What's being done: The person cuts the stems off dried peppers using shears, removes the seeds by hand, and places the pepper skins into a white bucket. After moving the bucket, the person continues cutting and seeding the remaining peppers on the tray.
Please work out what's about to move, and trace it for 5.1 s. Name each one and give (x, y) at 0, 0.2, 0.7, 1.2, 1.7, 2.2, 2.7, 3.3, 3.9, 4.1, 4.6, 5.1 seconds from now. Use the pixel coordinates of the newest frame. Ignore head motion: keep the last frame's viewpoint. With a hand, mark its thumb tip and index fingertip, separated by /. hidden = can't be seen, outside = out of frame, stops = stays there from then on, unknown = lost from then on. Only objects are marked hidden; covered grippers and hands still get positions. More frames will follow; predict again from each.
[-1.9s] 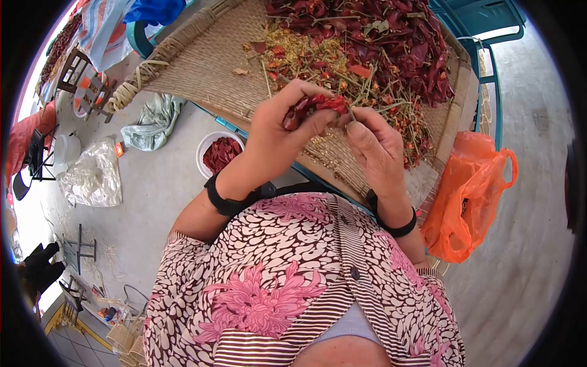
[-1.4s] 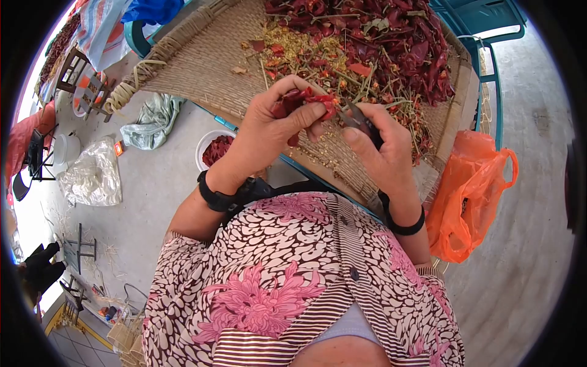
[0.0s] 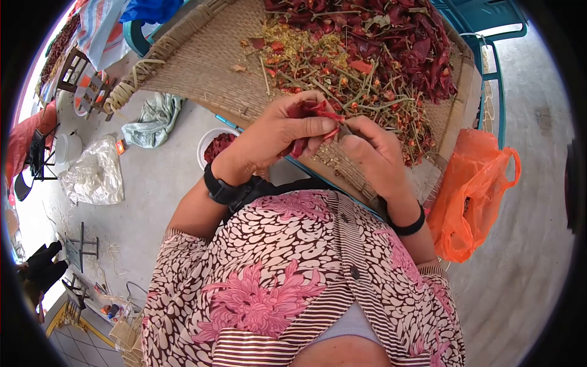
small blue-handled shears: (349, 130) (359, 143) (356, 121) (370, 140) (361, 129) (356, 125) (367, 128) (379, 132) (378, 143) (380, 148) (379, 131) (382, 150)
handful of dried red peppers: (313, 118) (317, 118) (324, 115) (326, 115) (326, 114) (322, 113) (332, 114) (312, 129) (207, 152) (217, 157) hidden hidden
left hand: (332, 126)/(328, 122) (338, 123)/(336, 118) (346, 119)/(340, 121) (346, 118)/(343, 116) (346, 119)/(343, 117) (338, 116)/(333, 118) (350, 117)/(344, 119) (323, 139)/(317, 132) (213, 157)/(204, 142) (196, 137)/(191, 131) (225, 134)/(219, 110) (336, 144)/(358, 124)
right hand: (345, 140)/(339, 132) (366, 128)/(345, 146) (353, 128)/(346, 126) (379, 118)/(360, 137) (357, 137)/(356, 136) (344, 130)/(353, 124) (355, 116)/(354, 128) (384, 112)/(362, 125) (375, 115)/(364, 116) (377, 118)/(366, 117) (374, 137)/(378, 117) (393, 152)/(394, 134)

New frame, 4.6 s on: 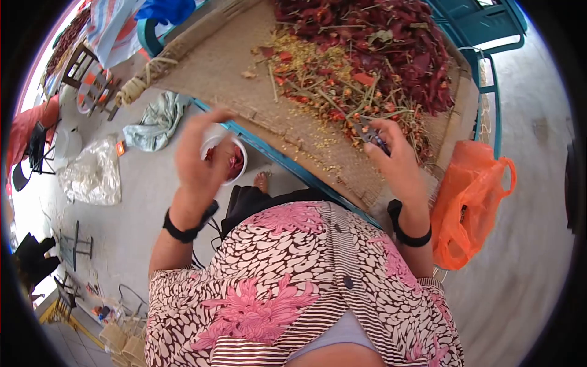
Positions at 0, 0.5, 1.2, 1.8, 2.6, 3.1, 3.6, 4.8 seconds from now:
small blue-handled shears: (377, 139) (380, 158) (433, 173) (428, 174) (424, 164) (396, 131) (386, 88) (404, 107)
handful of dried red peppers: hidden hidden hidden hidden (340, 37) (341, 32) (367, 47) (365, 97)
left hand: (227, 135)/(223, 111) (334, 152)/(356, 132) (372, 168)/(404, 145) (390, 86)/(405, 94) (335, 43)/(345, 42) (336, 32)/(339, 28) (354, 49)/(354, 46) (371, 112)/(375, 87)
right hand: (372, 145)/(375, 127) (390, 160)/(392, 143) (439, 179)/(445, 164) (434, 178)/(439, 165) (429, 171)/(433, 156) (412, 127)/(396, 115) (370, 76)/(363, 84) (382, 95)/(383, 95)

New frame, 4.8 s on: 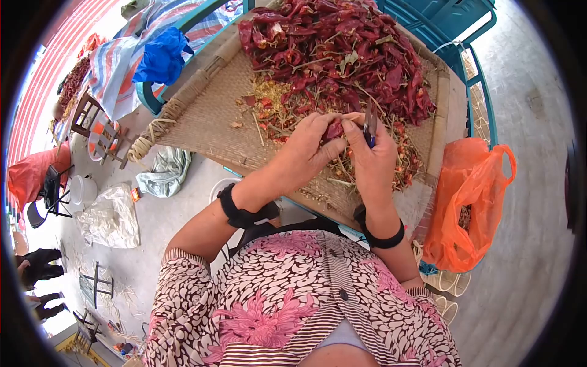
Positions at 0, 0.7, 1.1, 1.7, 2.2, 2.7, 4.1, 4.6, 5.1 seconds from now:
small blue-handled shears: (370, 129) (371, 142) (393, 149) (370, 96) (373, 82) (366, 133) (364, 107) (391, 118) (373, 137)
handful of dried red peppers: (334, 129) (335, 149) (331, 167) (312, 156) (306, 150) (336, 137) (310, 147) (312, 143) (327, 139)
left hand: (340, 142)/(342, 118) (336, 157)/(339, 156) (331, 177)/(332, 178) (332, 156)/(323, 153) (327, 148)/(323, 144) (345, 145)/(338, 108) (327, 153)/(317, 151) (330, 148)/(325, 138) (346, 142)/(344, 133)
right hand: (347, 125)/(350, 124) (355, 138)/(349, 141) (388, 136)/(378, 139) (362, 97)/(364, 93) (365, 84)/(366, 77) (346, 127)/(349, 122) (356, 114)/(359, 105) (372, 121)/(369, 111) (356, 139)/(350, 131)

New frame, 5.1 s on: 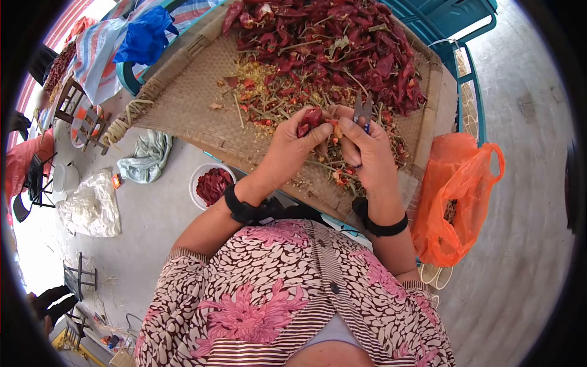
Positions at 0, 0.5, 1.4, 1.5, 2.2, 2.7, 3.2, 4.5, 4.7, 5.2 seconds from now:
small blue-handled shears: (361, 122) (356, 136) (385, 130) (373, 137) (355, 145) (350, 144) (349, 151) (381, 159) (381, 157) (380, 154)
handful of dried red peppers: (312, 122) (314, 128) (292, 126) (288, 126) (300, 125) (299, 132) (303, 140) (316, 146) (306, 130) (293, 125)
left hand: (332, 126)/(331, 117) (329, 136)/(325, 113) (309, 131)/(315, 129) (302, 118)/(313, 121) (320, 131)/(320, 124) (322, 142)/(316, 130) (324, 151)/(321, 136) (336, 164)/(331, 156) (328, 141)/(324, 137) (313, 129)/(309, 122)
right hand: (343, 124)/(337, 115) (332, 129)/(338, 119) (371, 122)/(369, 125) (354, 131)/(361, 132) (329, 137)/(338, 123) (339, 153)/(350, 134) (336, 158)/(345, 139) (385, 141)/(371, 137) (381, 143)/(374, 140) (369, 152)/(377, 145)

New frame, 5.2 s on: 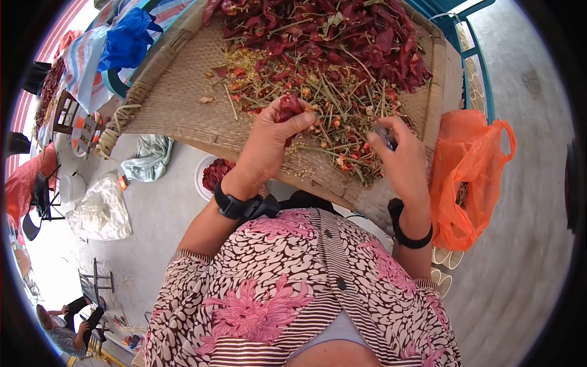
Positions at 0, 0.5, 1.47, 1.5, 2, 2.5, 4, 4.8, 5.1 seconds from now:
small blue-handled shears: (386, 137) (364, 84) (378, 110) (374, 112) (426, 105) (385, 99) (380, 145) (404, 98) (385, 90)
handful of dried red peppers: (288, 112) (286, 112) (306, 112) (307, 112) (273, 115) (266, 117) (316, 129) (282, 114) (281, 113)
left hand: (309, 114)/(306, 107) (318, 123)/(307, 109) (332, 110)/(325, 104) (331, 110)/(325, 104) (286, 106)/(288, 91) (280, 120)/(283, 102) (335, 120)/(335, 118) (288, 98)/(294, 95) (290, 98)/(296, 94)
right hand: (373, 136)/(382, 127) (361, 90)/(373, 89) (365, 112)/(360, 112) (361, 114)/(356, 113) (415, 100)/(417, 99) (376, 107)/(382, 97) (360, 136)/(359, 140) (401, 103)/(402, 95) (385, 97)/(387, 88)

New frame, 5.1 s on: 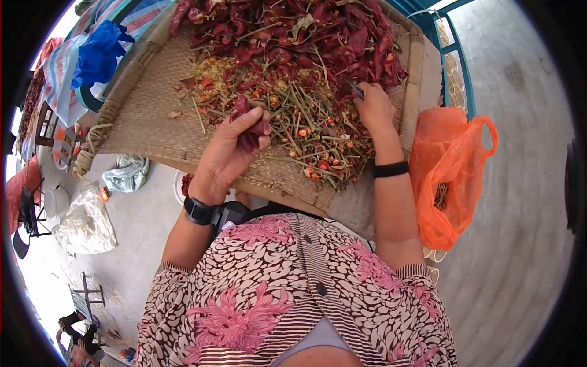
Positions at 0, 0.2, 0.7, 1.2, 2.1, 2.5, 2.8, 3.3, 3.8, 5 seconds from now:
small blue-handled shears: (358, 92) (380, 91) (342, 104) (356, 84) (341, 107) (338, 108) (332, 115) (336, 127) (379, 111) (244, 224)
handful of dried red peppers: (248, 125) (253, 124) (283, 127) (262, 124) (299, 115) (299, 118) (298, 128) (303, 139) (241, 144) (193, 189)
left hand: (256, 110)/(262, 104) (262, 114)/(267, 107) (286, 114)/(289, 110) (262, 118)/(271, 113) (303, 116)/(299, 107) (299, 123)/(297, 111) (301, 135)/(301, 130) (308, 151)/(315, 140) (240, 155)/(243, 144) (209, 228)/(211, 228)
right hand: (358, 99)/(360, 89) (365, 91)/(370, 90) (326, 107)/(318, 116) (347, 88)/(356, 87) (323, 113)/(323, 107) (321, 108)/(312, 106) (312, 117)/(309, 111) (327, 119)/(320, 121) (365, 107)/(363, 104) (238, 225)/(244, 230)

